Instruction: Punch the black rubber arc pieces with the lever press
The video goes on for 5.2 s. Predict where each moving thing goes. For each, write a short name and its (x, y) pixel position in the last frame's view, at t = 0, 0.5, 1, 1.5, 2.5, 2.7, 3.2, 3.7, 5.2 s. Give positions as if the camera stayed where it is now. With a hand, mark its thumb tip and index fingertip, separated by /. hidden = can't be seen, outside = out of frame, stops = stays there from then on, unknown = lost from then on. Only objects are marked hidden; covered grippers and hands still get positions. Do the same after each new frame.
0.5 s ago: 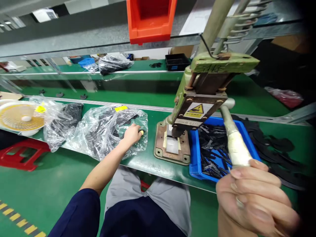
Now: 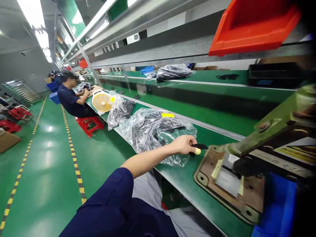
black rubber arc piece: (200, 146) (220, 153) (226, 162) (223, 162) (226, 159) (221, 162) (218, 161) stops
left hand: (200, 153)/(196, 148) (227, 160)/(216, 154) (236, 170)/(222, 161) (229, 165)/(219, 159) (224, 166)/(224, 160) (227, 167)/(220, 160) (184, 135)/(184, 134) (176, 131)/(177, 130) (158, 119)/(157, 115)

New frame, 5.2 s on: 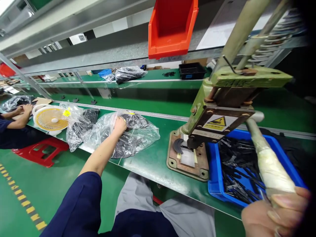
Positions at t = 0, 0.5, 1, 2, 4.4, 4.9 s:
left hand: (125, 123)/(123, 119) (137, 121)/(135, 118) (146, 135)/(148, 131) (152, 133)/(155, 132) (187, 147)/(184, 142) unknown

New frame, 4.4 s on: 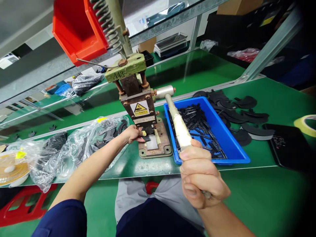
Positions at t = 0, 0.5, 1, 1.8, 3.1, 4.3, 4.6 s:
tape-wrapped press lever: hidden hidden (181, 127) (213, 69) stops
black rubber arc piece: (146, 134) (145, 135) (143, 135) (125, 157) (128, 178) (84, 113) (78, 118)

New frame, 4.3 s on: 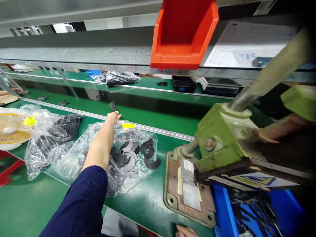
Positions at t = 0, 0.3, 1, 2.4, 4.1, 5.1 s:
black rubber arc piece: (113, 106) (109, 112) stops
black rubber arc piece: (153, 163) (153, 163) (156, 156) outside (182, 171) (157, 165)
thin black plastic strip: hidden hidden (265, 226) outside hidden hidden
left hand: (121, 106)/(120, 107) (131, 119)/(131, 116) (153, 164)/(155, 164) outside (177, 178)/(187, 180) (152, 166)/(156, 165)

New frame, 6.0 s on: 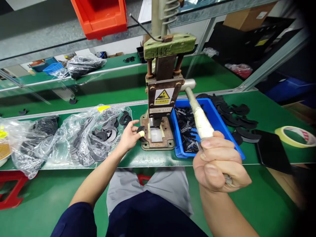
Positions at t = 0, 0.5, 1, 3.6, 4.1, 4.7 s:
black rubber arc piece: (141, 132) (148, 127) (148, 128) (150, 127) stops
left hand: (145, 132)/(140, 125) (154, 125)/(148, 123) (152, 127)/(147, 125) (151, 128)/(147, 125) (152, 129)/(151, 126) (153, 128)/(151, 126)

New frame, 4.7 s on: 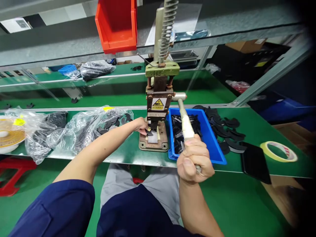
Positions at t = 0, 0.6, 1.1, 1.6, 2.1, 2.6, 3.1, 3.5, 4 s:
tape-wrapped press lever: (187, 126) (186, 126) (185, 126) (196, 115) (210, 92) stops
black rubber arc piece: (149, 130) (147, 130) (148, 131) (146, 132) (137, 142) (140, 169) (140, 155) (128, 145) (125, 133)
left hand: (151, 131)/(149, 129) (149, 131)/(147, 129) (150, 131)/(147, 128) (147, 131)/(145, 129) (139, 145)/(137, 142) (135, 162)/(142, 168) (126, 153)/(131, 153) (121, 147)/(125, 146) (118, 135)/(122, 134)
right hand: (185, 157)/(187, 164) (185, 156)/(186, 162) (185, 155)/(186, 161) (196, 130)/(213, 122) (147, 143)/(145, 149) (136, 169)/(138, 174) (141, 153)/(140, 152) (140, 157)/(141, 158) (136, 147)/(132, 145)

